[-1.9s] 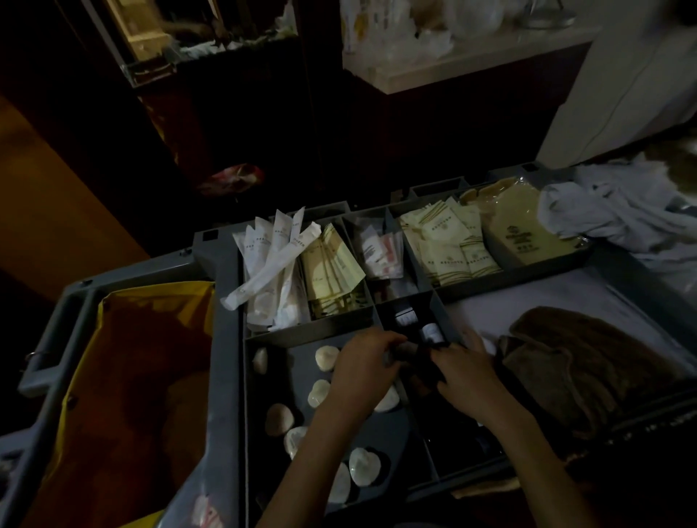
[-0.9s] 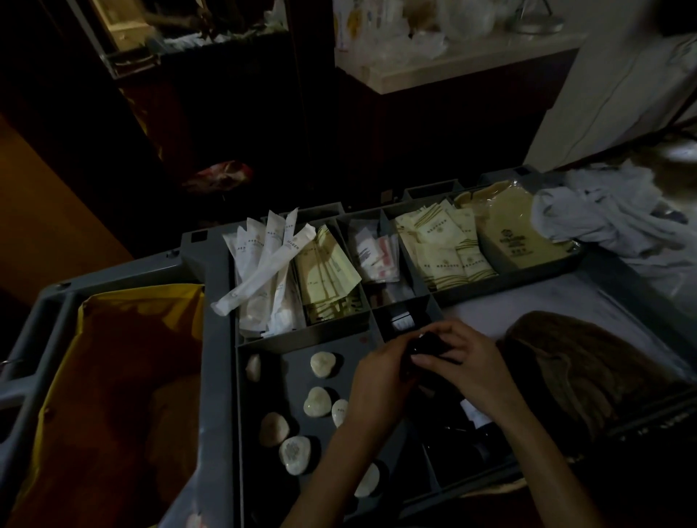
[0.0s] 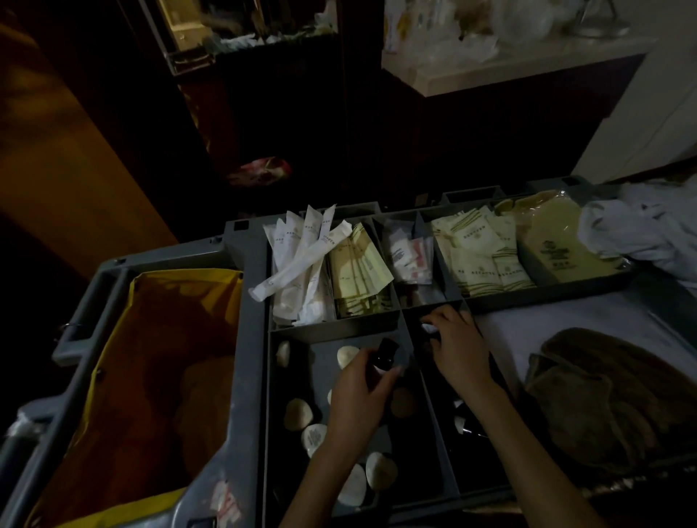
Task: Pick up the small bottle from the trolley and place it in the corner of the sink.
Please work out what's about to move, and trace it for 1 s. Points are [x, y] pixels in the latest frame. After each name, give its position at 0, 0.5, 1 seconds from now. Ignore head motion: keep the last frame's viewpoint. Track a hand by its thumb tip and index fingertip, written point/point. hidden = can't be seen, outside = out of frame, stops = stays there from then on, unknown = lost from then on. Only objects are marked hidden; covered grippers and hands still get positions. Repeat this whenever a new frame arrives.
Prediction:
right hand: [438, 340]/[422, 322] [436, 351]/[431, 335] [436, 339]/[432, 335]

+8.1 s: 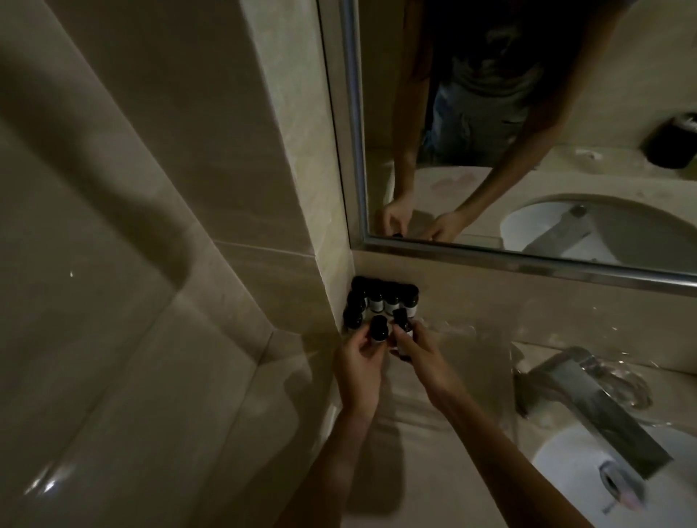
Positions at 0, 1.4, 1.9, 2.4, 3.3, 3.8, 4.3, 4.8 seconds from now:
small dark bottle with white label: [402, 326] hidden hidden [374, 312] stops

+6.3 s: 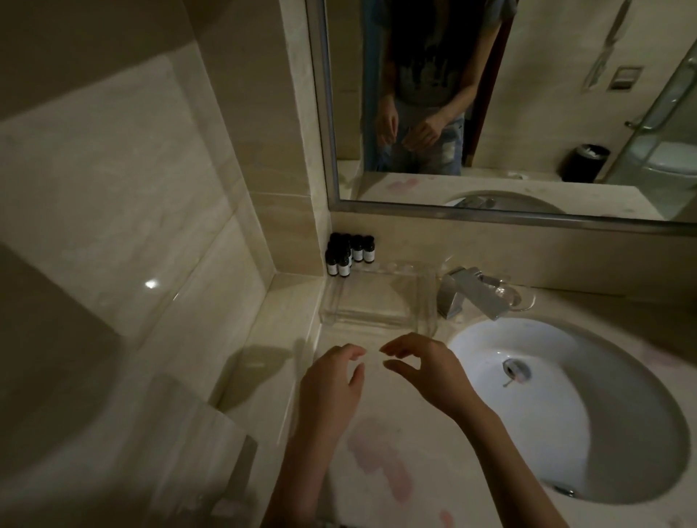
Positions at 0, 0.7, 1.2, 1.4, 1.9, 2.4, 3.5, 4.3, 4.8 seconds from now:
left hand: [362, 359]/[365, 341] [260, 490]/[255, 472] outside unknown
right hand: [383, 362]/[381, 350] [270, 460]/[261, 457] outside unknown

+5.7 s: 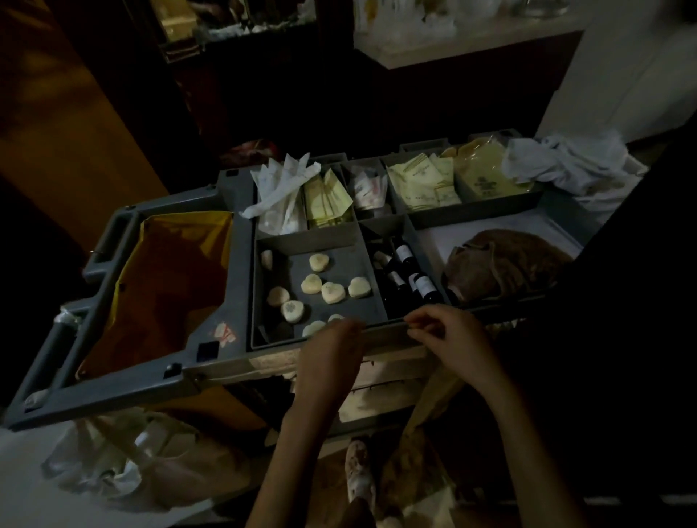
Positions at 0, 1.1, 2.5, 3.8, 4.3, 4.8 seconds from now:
small amber bottle with cream label: hidden hidden [343, 244] [364, 244] [435, 268] outside
small dark bottle with white label: hidden hidden [385, 252] [395, 243] [456, 280] outside
left hand: [362, 339]/[367, 324] [364, 254]/[368, 237] [353, 240]/[351, 240] [374, 255]/[370, 233] [430, 285]/[443, 263] outside/[572, 526]
right hand: [408, 333]/[403, 320] [384, 270]/[374, 248] [390, 257]/[384, 245] [398, 235]/[398, 227] [464, 272]/[474, 260] outside

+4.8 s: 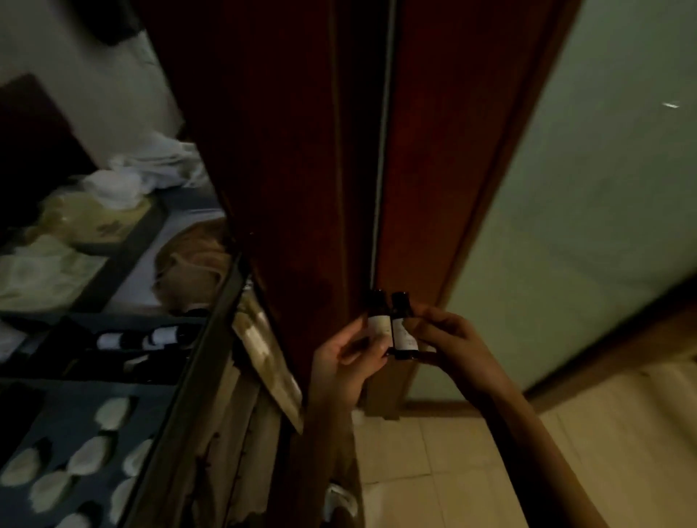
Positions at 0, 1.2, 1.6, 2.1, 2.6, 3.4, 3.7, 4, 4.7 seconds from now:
small amber bottle with cream label: [379, 323] outside outside outside outside outside outside outside outside
small dark bottle with white label: [404, 326] outside outside outside outside outside outside outside outside
left hand: [385, 342]/[371, 312] outside outside outside outside outside outside outside outside
right hand: [406, 324]/[393, 308] outside outside outside outside outside outside outside outside

